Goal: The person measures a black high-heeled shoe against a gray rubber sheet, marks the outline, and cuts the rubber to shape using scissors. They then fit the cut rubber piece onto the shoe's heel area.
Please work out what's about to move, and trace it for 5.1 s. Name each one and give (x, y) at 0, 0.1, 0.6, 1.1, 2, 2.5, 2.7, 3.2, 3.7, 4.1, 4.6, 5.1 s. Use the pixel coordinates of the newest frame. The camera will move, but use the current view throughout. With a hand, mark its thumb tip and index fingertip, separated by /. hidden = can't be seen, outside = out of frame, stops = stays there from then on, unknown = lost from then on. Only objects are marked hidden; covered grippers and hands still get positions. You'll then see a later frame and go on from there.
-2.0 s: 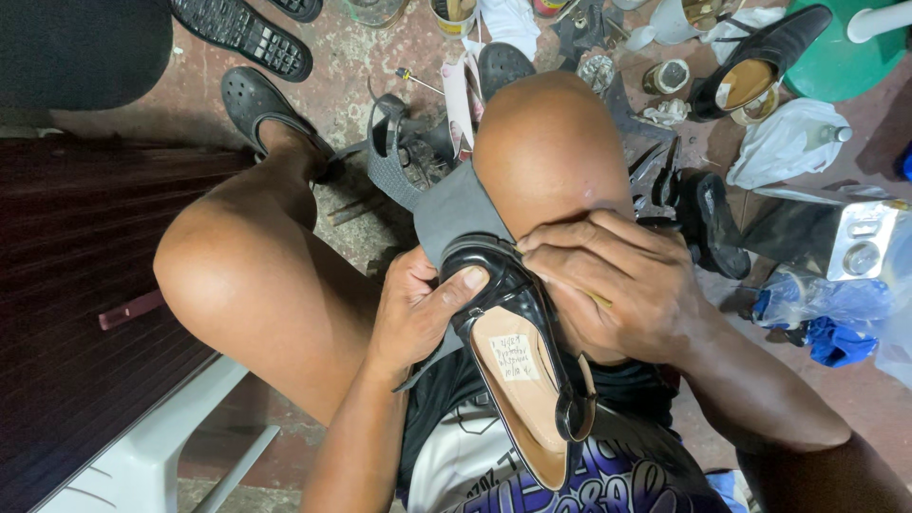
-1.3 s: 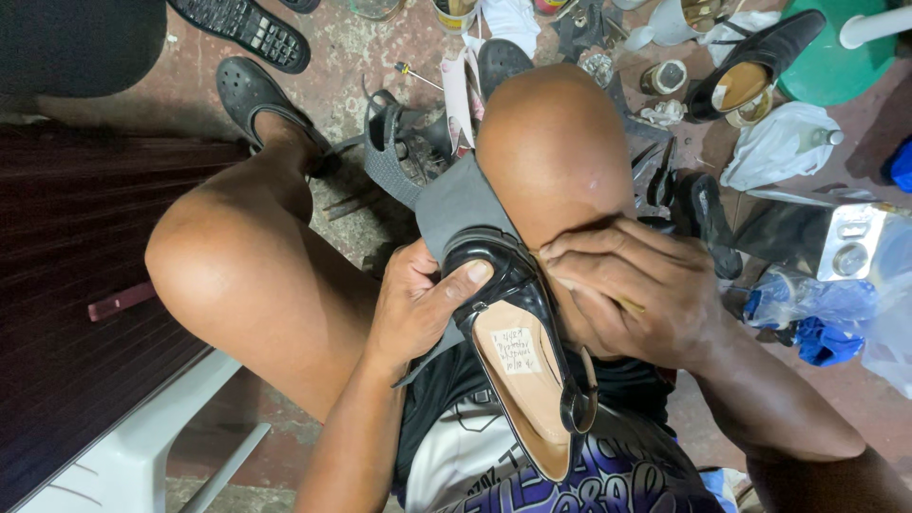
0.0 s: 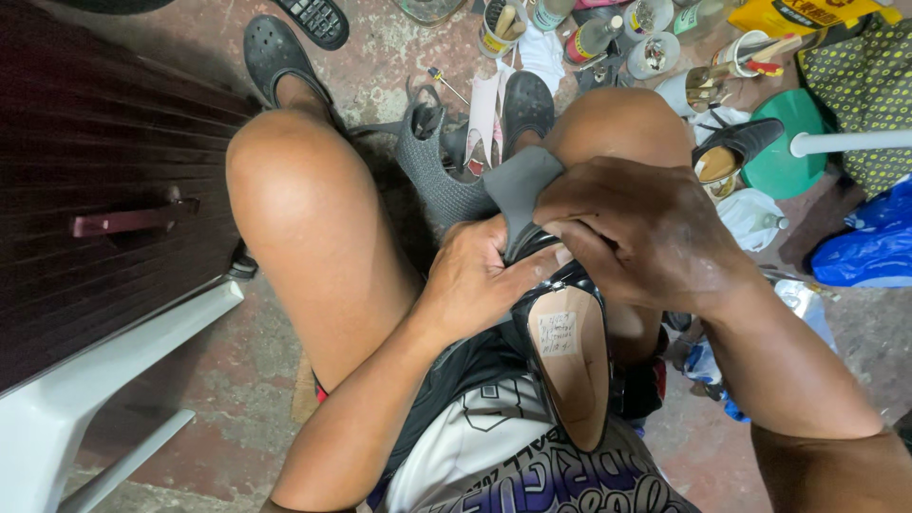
black patent heeled shoe with paper label: (563, 339) (565, 339) (571, 338) (576, 336) (582, 331) (587, 341) (590, 331) (588, 325) (592, 305) (591, 296) (596, 298) (597, 321)
gray rubber sheet: (520, 188) (520, 186) (525, 175) (527, 173) (539, 181) (532, 183) (541, 175) (539, 170) (537, 167) (538, 164) (543, 162) (552, 164)
left hand: (562, 255)/(556, 231) (557, 255)/(562, 230) (558, 260)/(548, 233) (563, 252)/(542, 232) (577, 241)/(528, 250) (570, 229)/(568, 245) (580, 223)/(553, 231) (576, 220)/(547, 223) (578, 218)/(540, 221) (580, 213)/(537, 219) (581, 210)/(535, 215) (590, 216)/(552, 227)
right hand: (561, 228)/(550, 211) (559, 233)/(542, 214) (550, 248)/(532, 236) (534, 257)/(514, 254) (581, 248)/(593, 228) (556, 323)/(529, 309) (544, 314)/(522, 295) (548, 321)/(523, 304) (587, 352)/(539, 314) (583, 362)/(542, 336) (591, 380)/(559, 359) (560, 320)/(550, 307)

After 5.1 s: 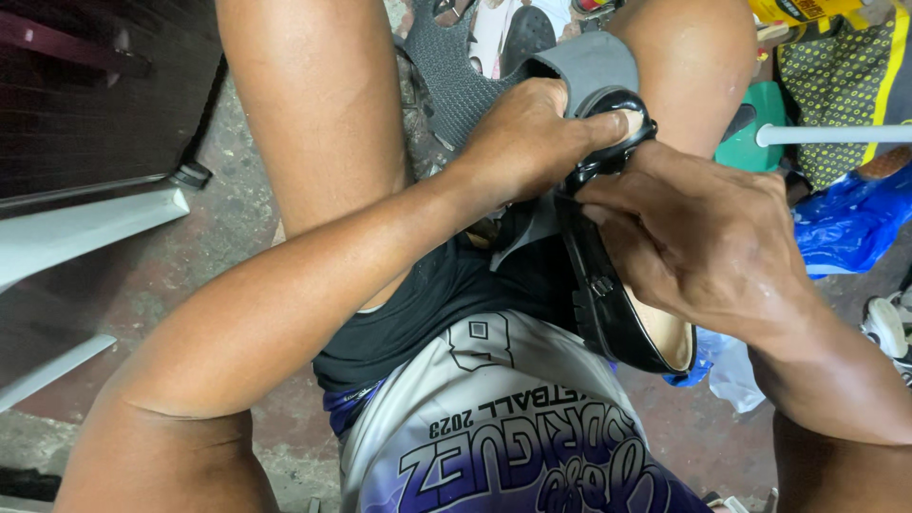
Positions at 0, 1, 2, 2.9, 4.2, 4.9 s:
black patent heeled shoe with paper label: (610, 245) (615, 256) (634, 252) (639, 224) (728, 175) (636, 179)
gray rubber sheet: (590, 63) (587, 73) (563, 85) (578, 92) (532, 110) (514, 111)
left hand: (626, 122)/(571, 145) (604, 123)/(569, 149) (610, 170)/(580, 164) (621, 152)/(561, 170) (503, 55)/(493, 106) (489, 52)/(485, 95)
right hand: (596, 217)/(591, 197) (587, 182)/(588, 164) (588, 144)/(586, 141) (724, 71)/(705, 94) (728, 169)/(744, 158) (601, 183)/(611, 178)

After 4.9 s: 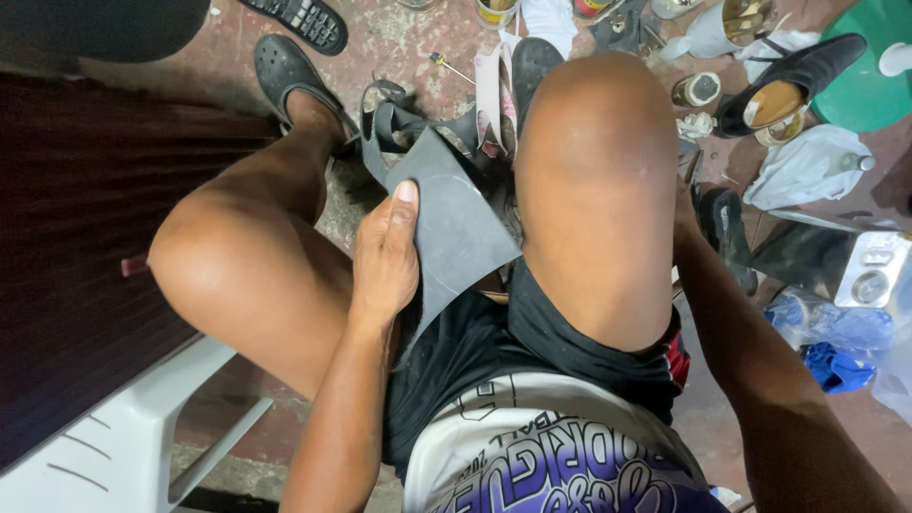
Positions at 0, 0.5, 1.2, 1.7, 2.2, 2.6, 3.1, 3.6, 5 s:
black patent heeled shoe with paper label: (656, 193) (633, 189) (657, 163) (667, 159) stops
gray rubber sheet: (453, 221) (423, 223) (404, 206) (415, 210) (393, 200) (396, 214) (382, 214) (392, 223) (453, 198)
large metal scissors: hidden hidden (640, 168) (640, 168) (640, 168) (640, 168) (640, 168) (640, 167) (693, 212)
left hand: (405, 193)/(430, 207) (375, 181)/(405, 191) (370, 166)/(387, 182) (380, 157)/(394, 172) (375, 155)/(385, 175) (366, 158)/(378, 168) (347, 164)/(364, 168) (356, 182)/(370, 193) (413, 164)/(420, 204)
right hand: (636, 189)/(648, 179) (648, 180)/(675, 169) (677, 154)/(696, 148) (715, 67)/(708, 67) (666, 19)/(668, 15) (594, 199)/(590, 199) (626, 220)/(637, 217) (624, 191)/(630, 201) (722, 223)/(695, 231)

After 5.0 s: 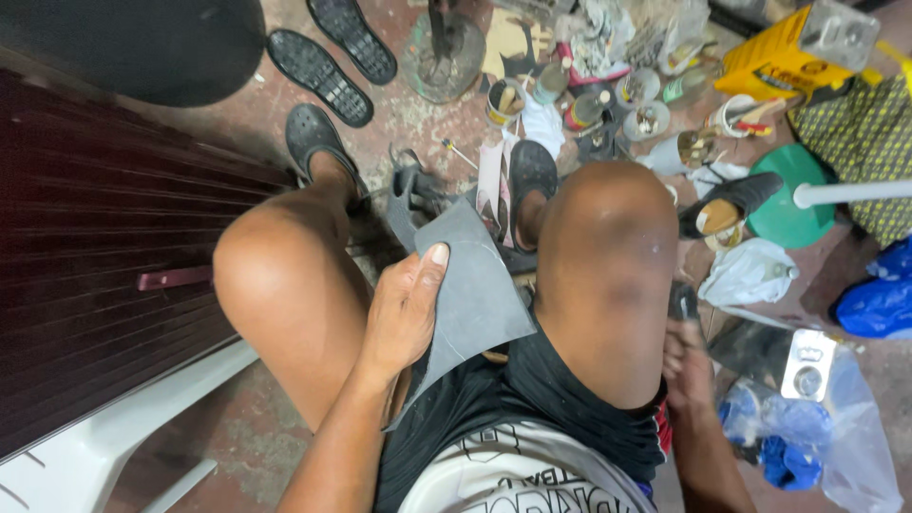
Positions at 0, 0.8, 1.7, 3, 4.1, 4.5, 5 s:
gray rubber sheet: (470, 285) (317, 308) (266, 307) (388, 286) (394, 282) stops
large metal scissors: (683, 313) (394, 141) (175, 219) (412, 446) (401, 456) (404, 453) (406, 450)
left hand: (439, 253)/(438, 287) (262, 288)/(272, 291) (246, 340)/(285, 287) (380, 356)/(398, 331) (391, 355)/(406, 333) (391, 357)/(401, 332) (395, 354)/(409, 332)
right hand: (704, 320)/(680, 325) (419, 229)/(400, 203) (302, 280)/(318, 284) (459, 437)/(474, 427) (462, 443)/(482, 435) stops

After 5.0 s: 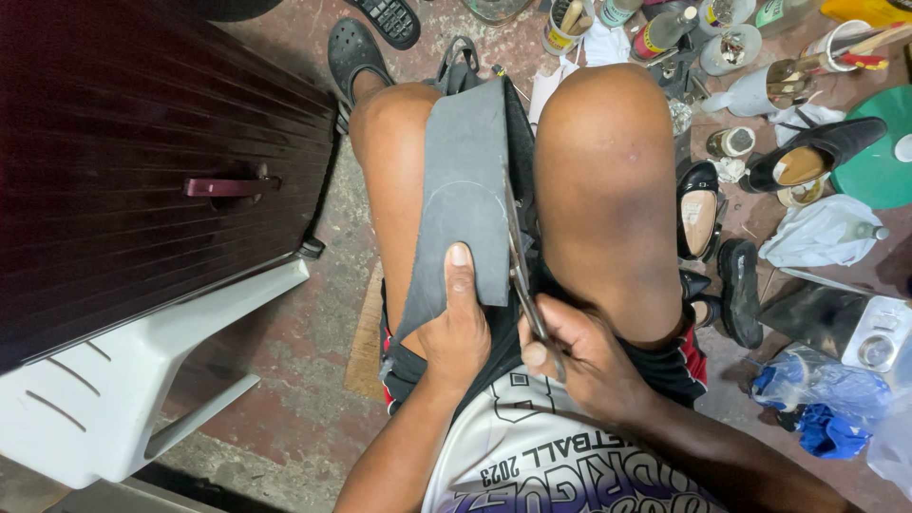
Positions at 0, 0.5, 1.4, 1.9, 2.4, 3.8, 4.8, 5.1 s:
gray rubber sheet: (465, 182) (466, 186) (479, 199) (487, 218) (480, 216) (470, 223) (573, 181) (530, 186)
large metal scissors: (523, 282) (524, 279) (534, 284) (546, 295) (540, 310) (536, 282) (573, 327) (543, 347)
left hand: (457, 256)/(468, 242) (459, 261)/(466, 240) (465, 271)/(457, 238) (478, 301)/(482, 277) (474, 313)/(468, 287) (458, 304)/(475, 310) (491, 332)/(502, 328) (471, 357)/(484, 353)
right hand: (520, 349)/(533, 351) (525, 347)/(536, 344) (542, 357)/(551, 363) (564, 360)/(567, 372) (555, 379)/(571, 383) (595, 339)/(576, 359) (619, 430)/(599, 404) (576, 441)/(574, 409)

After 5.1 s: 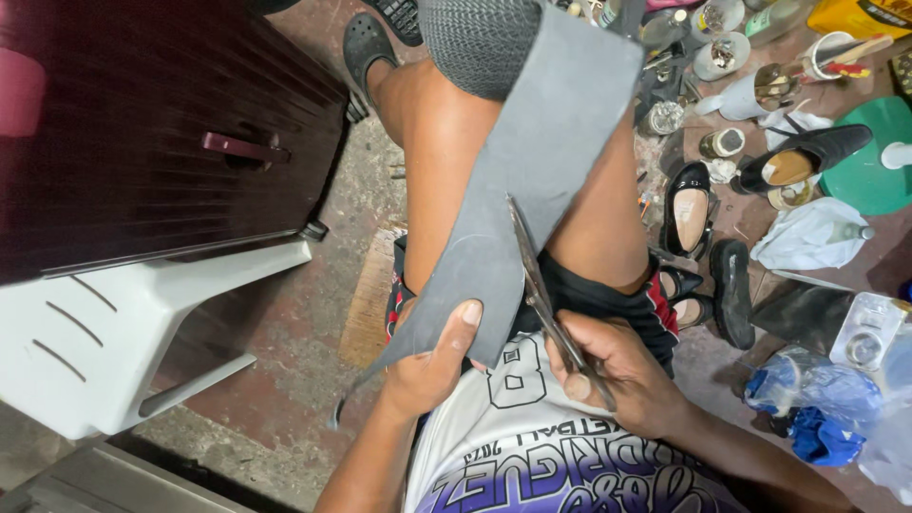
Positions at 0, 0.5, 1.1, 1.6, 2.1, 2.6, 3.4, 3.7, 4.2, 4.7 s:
gray rubber sheet: (542, 150) (551, 158) (563, 166) (554, 168) (567, 178) (570, 172) (568, 175) (573, 177) (575, 178) (573, 185)
large metal scissors: (544, 306) (560, 303) (567, 294) (557, 296) (565, 291) (560, 290) (556, 286) (557, 282) stops
left hand: (476, 308)/(488, 309) (482, 307)/(494, 313) (498, 287)/(505, 290) (487, 292)/(495, 285) (500, 297)/(498, 314) (491, 294)/(495, 296) (484, 296)/(488, 299) (486, 301)/(490, 300) (478, 303)/(484, 296) (479, 287)/(492, 295)
right hand: (571, 386)/(570, 373) (590, 392)/(579, 379) (585, 359)/(579, 361) (569, 365)/(580, 365) (580, 357)/(587, 356) (575, 355)/(588, 353) (575, 354)/(588, 349) (576, 345)/(587, 341) (584, 348)/(598, 346) (570, 349)/(594, 335)

